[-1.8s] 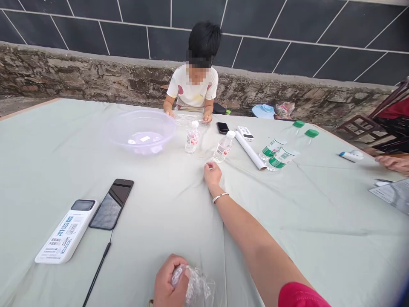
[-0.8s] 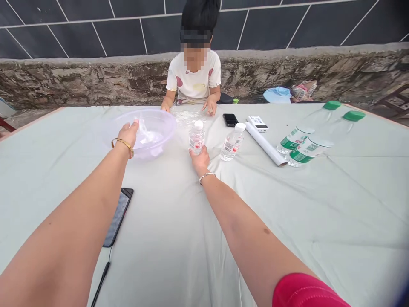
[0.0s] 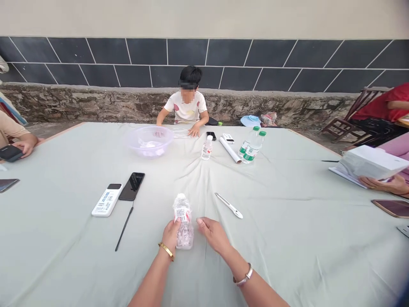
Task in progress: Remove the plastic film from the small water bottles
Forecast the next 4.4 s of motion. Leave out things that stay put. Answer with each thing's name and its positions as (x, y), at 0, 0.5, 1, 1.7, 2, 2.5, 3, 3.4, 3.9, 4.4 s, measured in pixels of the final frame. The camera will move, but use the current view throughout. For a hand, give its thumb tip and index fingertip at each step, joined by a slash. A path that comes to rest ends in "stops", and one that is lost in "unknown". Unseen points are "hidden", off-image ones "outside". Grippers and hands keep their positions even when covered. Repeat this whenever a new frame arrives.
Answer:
small red-label water bottle: (183, 222) (184, 222) (183, 223) (186, 224) (184, 226) (183, 224) (180, 222) (183, 231) (185, 225) (165, 226)
white utility knife: (229, 206) (211, 205) (209, 227) (225, 218) stops
clear plastic film: (183, 225) (185, 226) (184, 226) (187, 228) (190, 223) (187, 222) (189, 226) (190, 245) (190, 243) (177, 242)
left hand: (181, 215)/(183, 223) (183, 215)/(179, 226) (182, 214)/(181, 224) (186, 221)/(182, 227) (179, 219)/(183, 223) (180, 221)/(181, 221) (174, 217)/(177, 219) (181, 225)/(174, 221) (187, 224)/(186, 216) (163, 223)/(162, 210)
right hand: (199, 217)/(198, 223) (220, 208)/(216, 206) (219, 226)/(216, 226) (191, 217)/(194, 224) (204, 216)/(207, 227) (200, 222)/(199, 235) (206, 240)/(210, 245) (214, 248)/(216, 255) (183, 242)/(187, 222) (178, 251)/(185, 226)

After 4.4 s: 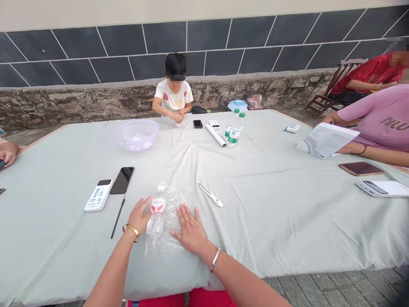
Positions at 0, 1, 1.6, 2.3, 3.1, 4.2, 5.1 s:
small red-label water bottle: (157, 210) (144, 212) (162, 209) (184, 202) (190, 191) (187, 197) (187, 197)
clear plastic film: (169, 222) (177, 216) (179, 209) (168, 208) (161, 193) (146, 203) (146, 213)
left hand: (156, 207)/(155, 197) (138, 207)/(145, 202) (163, 212)/(159, 201) (158, 218)/(159, 217) (148, 214)/(150, 216) (138, 200)/(132, 203) (127, 202)/(120, 200)
right hand: (171, 229)/(177, 208) (193, 220)/(195, 204) (186, 196)/(180, 199) (178, 215)/(181, 202) (184, 200)/(191, 187) (160, 205)/(154, 200) (180, 209)/(188, 197)

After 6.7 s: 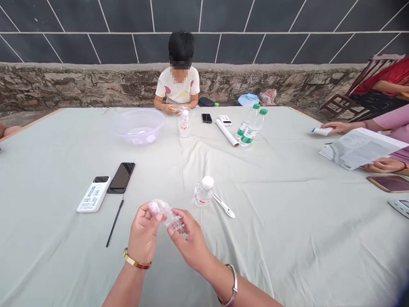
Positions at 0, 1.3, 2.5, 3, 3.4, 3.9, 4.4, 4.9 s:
small red-label water bottle: (204, 192) (205, 126) stops
small red-label water bottle: (185, 124) (185, 124) (185, 121) (179, 163) (180, 240) (178, 224) (181, 227) (179, 229)
white utility knife: (224, 206) (224, 206) (224, 206) (224, 206) (224, 206) (215, 198) (192, 196) (219, 198)
clear plastic film: (166, 214) (167, 186) (136, 128) stops
clear plastic film: (185, 125) (185, 125) (185, 121) (179, 164) (180, 242) (179, 227) (181, 229) (180, 233)
left hand: (161, 216)/(158, 212) (159, 189)/(164, 186) unknown
right hand: (171, 227)/(170, 212) (200, 134)/(208, 131) (181, 131)/(191, 126) (178, 176)/(181, 171) (181, 233)/(179, 236) (219, 204)/(220, 200) (200, 197)/(196, 198) (224, 203)/(218, 197)

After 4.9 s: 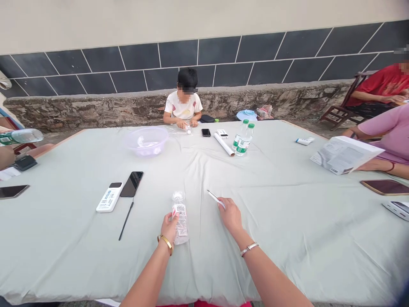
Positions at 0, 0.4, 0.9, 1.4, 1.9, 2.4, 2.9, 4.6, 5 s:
small red-label water bottle: (180, 219) (181, 221) (175, 219) (179, 220) (174, 219) (167, 212) (143, 221) (191, 217) (205, 182)
clear plastic film: (180, 223) (181, 223) (181, 223) (184, 229) (182, 233) (184, 222) (179, 232) (177, 232) (175, 235)
left hand: (179, 211)/(175, 213) (179, 214)/(173, 213) (173, 215)/(171, 213) (173, 215)/(182, 218) (181, 216)/(173, 218) (178, 221)/(175, 211) (143, 216)/(137, 210) (159, 232)/(160, 212) (144, 228)/(146, 231)
right hand: (221, 205)/(216, 200) (190, 211)/(192, 210) (196, 209)/(199, 217) (194, 212)/(195, 219) (195, 213)/(197, 220) (204, 215)/(205, 222) (211, 218)/(209, 218) (189, 222)/(187, 218) (198, 189)/(205, 182)

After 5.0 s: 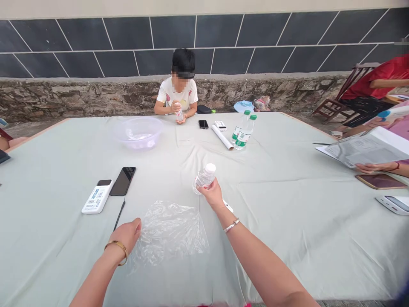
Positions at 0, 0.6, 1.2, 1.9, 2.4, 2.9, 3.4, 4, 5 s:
small red-label water bottle: (179, 113) (179, 113) (179, 113) (179, 113) (179, 113) (179, 113) (179, 126) (140, 153) (153, 256)
small red-label water bottle: (204, 179) (201, 177) (201, 176) (203, 177) (201, 139) (199, 132) stops
white utility knife: (227, 206) (227, 206) (227, 206) (227, 206) (227, 206) (227, 206) (227, 206) (227, 206) (197, 189)
clear plastic film: hidden hidden (181, 129) (181, 129) (181, 129) (181, 129) (182, 128) (171, 180) (172, 223)
clear plastic film: (171, 232) (170, 228) (170, 228) (158, 206) (141, 158) (143, 136) stops
left hand: (137, 230)/(140, 233) (139, 232)/(138, 238) (171, 203)/(167, 207) (158, 186)/(152, 188) (145, 144)/(141, 144) (151, 137)/(148, 135) (179, 186)/(180, 189) (164, 190)/(169, 192) (173, 207)/(177, 216)
right hand: (197, 187)/(204, 178) (198, 185)/(207, 174) (178, 222)/(174, 223) (198, 188)/(203, 178) (197, 146)/(202, 144) (194, 151)/(193, 152) (178, 138)/(185, 136) (175, 189)/(174, 192) (203, 193)/(202, 192)

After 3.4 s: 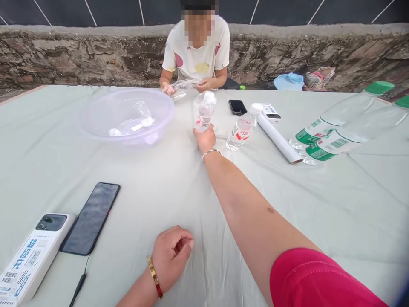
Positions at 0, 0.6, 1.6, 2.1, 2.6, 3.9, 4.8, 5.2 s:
white utility knife: (288, 299) (288, 299) (246, 304) hidden hidden hidden hidden hidden
left hand: (190, 244)/(193, 251) outside/(170, 273) outside outside outside unknown
right hand: (194, 130)/(206, 126) (183, 286)/(180, 276) outside/(252, 301) outside outside outside outside unknown

